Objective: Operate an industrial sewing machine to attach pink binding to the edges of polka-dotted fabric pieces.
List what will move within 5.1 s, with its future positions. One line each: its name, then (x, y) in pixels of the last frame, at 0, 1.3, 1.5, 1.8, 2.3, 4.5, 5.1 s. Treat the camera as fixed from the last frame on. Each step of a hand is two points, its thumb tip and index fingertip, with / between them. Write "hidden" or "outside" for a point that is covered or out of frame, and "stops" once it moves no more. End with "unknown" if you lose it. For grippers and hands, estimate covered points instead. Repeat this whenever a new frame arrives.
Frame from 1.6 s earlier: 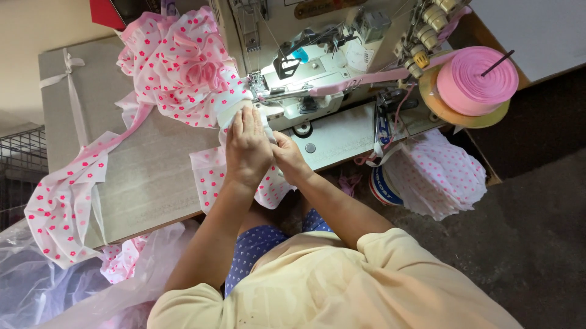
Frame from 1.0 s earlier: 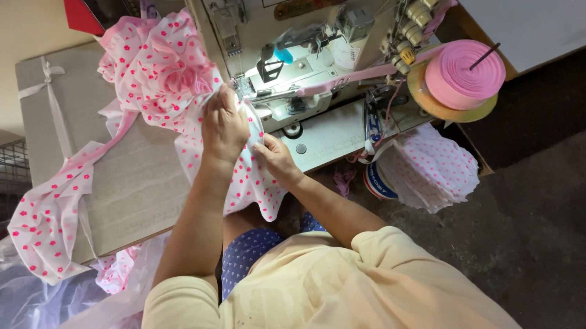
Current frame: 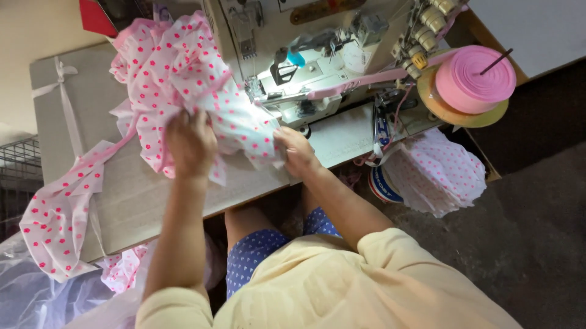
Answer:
bunch of pink-trimmed polka-dot fabric: (165, 73) (165, 73) (163, 80) (128, 116) (44, 266) hidden hidden
polka-dot fabric piece: (240, 126) (208, 116) stops
stack of polka-dot fabric pieces: hidden hidden hidden hidden hidden (456, 175) (249, 192)
left hand: (202, 124)/(204, 124) (156, 64)/(120, 18) (176, 88)/(166, 76) (144, 129)/(135, 108) (5, 310)/outside unknown
right hand: (270, 129)/(269, 131) (256, 175)/(258, 176) (249, 187)/(248, 176) (227, 200)/(212, 173) (142, 218)/(143, 209) (473, 169)/(473, 160) (331, 176)/(321, 161)

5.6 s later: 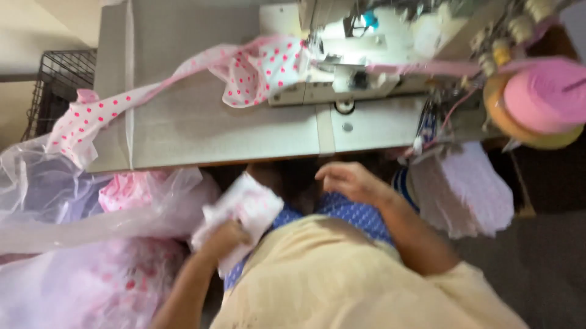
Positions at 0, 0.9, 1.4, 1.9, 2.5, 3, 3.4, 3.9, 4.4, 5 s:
stack of polka-dot fabric pieces: (240, 215) (190, 100) (182, 103) (169, 87) (199, 78) (153, 34) (133, 62) (167, 86) (172, 77) (167, 85)
left hand: (237, 240)/(238, 214) (196, 150)/(197, 142) (173, 137)/(190, 131) (167, 158)/(156, 148) (154, 107)/(153, 87) (120, 83)/(90, 51) (44, 68)/outside (195, 37)/(195, 24) (167, 83)/(172, 81) (220, 35)/(219, 29)
right hand: (322, 179)/(315, 170) (244, 141)/(224, 126) (241, 115)/(221, 114) (223, 27)/(210, 33) (222, 19)/(224, 9) outside outside (236, 43)/(230, 34) (237, 44)/(234, 34) (234, 58)/(233, 46)

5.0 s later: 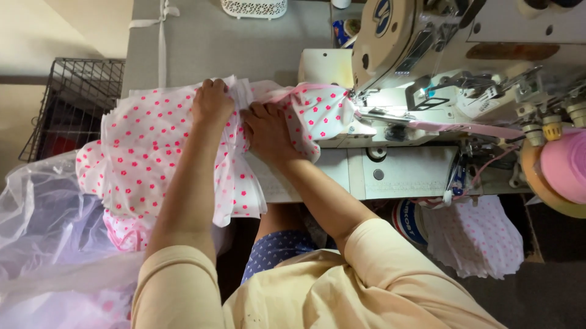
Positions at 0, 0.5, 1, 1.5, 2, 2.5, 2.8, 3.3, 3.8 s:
stack of polka-dot fabric pieces: (174, 151) (192, 145) (182, 142) stops
polka-dot fabric piece: hidden (195, 96) (291, 179) (298, 171) (304, 168) (313, 152) (325, 137) (325, 154) (331, 150)
left hand: (225, 97)/(223, 90) (163, 87)/(164, 81) (321, 133)/(330, 133) (349, 153)/(353, 132) (352, 133)/(352, 111) (320, 90)/(319, 64) (310, 184)/(312, 175) (302, 206)/(308, 197) (298, 184)/(309, 179)
right hand: (243, 125)/(242, 113) (239, 102)/(236, 93) (344, 157)/(314, 173) (327, 177)/(327, 179) (331, 172)/(330, 171) (333, 154)/(328, 153) (341, 160)/(336, 150) (339, 161)/(347, 158) (359, 161)/(359, 166)

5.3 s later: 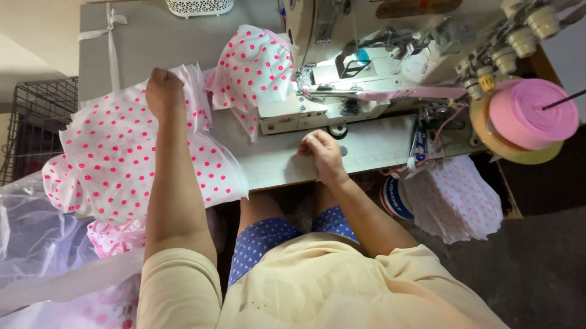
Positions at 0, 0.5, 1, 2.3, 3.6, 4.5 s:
polka-dot fabric piece: hidden (149, 128) (134, 123) (276, 150) (272, 81) (250, 59)
left hand: (169, 82)/(172, 82) (165, 92)/(171, 90) (114, 123)/(113, 115) (291, 100)/(293, 86) (294, 113)/(297, 98) (180, 87)/(178, 85)
right hand: (306, 137)/(302, 144) (192, 122)/(185, 113) (203, 179)/(213, 179) (294, 150)/(290, 149) (296, 121)/(298, 127) (289, 142)/(286, 149)

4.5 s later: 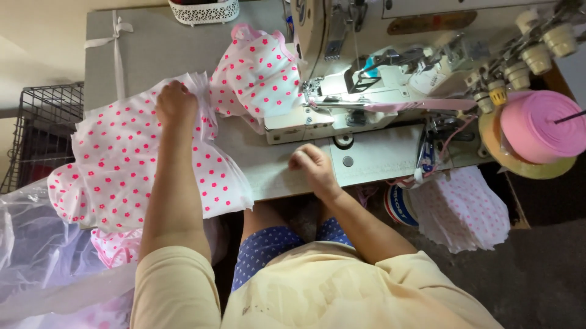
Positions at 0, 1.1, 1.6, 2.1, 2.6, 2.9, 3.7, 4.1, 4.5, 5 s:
polka-dot fabric piece: (156, 146) (245, 170) (252, 161) (274, 158) (286, 140) (294, 132) (264, 91) (249, 69) stops
polka-dot fabric piece: hidden hidden hidden hidden hidden hidden hidden hidden (157, 143) (150, 112)
left hand: (185, 94)/(183, 92) (293, 133)/(302, 120) (313, 132)/(312, 110) (308, 123)/(312, 115) (293, 161)/(299, 155) (270, 162)/(280, 159) (299, 110)/(297, 90) (272, 79)/(272, 56) (188, 100)/(190, 102) (133, 107)/(134, 107)
right hand: (295, 152)/(292, 158) (296, 155)/(292, 155) (302, 161)/(297, 156) (301, 157)/(299, 160) (313, 139)/(316, 146) (324, 136)/(322, 139) (307, 136)/(304, 140) (311, 142)/(307, 149) (258, 155)/(256, 155) (179, 139)/(190, 131)

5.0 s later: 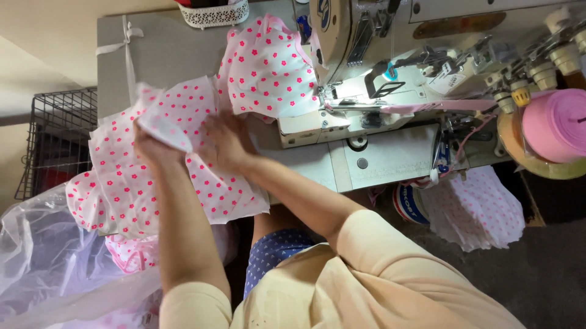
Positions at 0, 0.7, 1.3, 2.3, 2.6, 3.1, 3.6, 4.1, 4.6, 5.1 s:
polka-dot fabric piece: (169, 123) (280, 175) (282, 177) (319, 136) (299, 97) (270, 73) stops
polka-dot fabric piece: hidden hidden hidden hidden hidden hidden (171, 149) (167, 137) (262, 158) (263, 167)
left hand: (152, 119)/(154, 118) (305, 142)/(317, 132) (327, 135)/(326, 115) (272, 142)/(281, 143) (320, 127)/(320, 110) (304, 88)/(298, 68) (198, 104)/(198, 108) (142, 129)/(136, 126) (314, 141)/(326, 126) (321, 131)/(323, 117)
right hand: (199, 150)/(209, 141) (313, 138)/(308, 135) (314, 160)/(310, 159) (339, 138)/(338, 144) (323, 136)/(322, 142) (331, 145)/(327, 149) (236, 155)/(231, 147) (209, 190)/(211, 184) (316, 145)/(314, 143) (317, 144)/(312, 145)

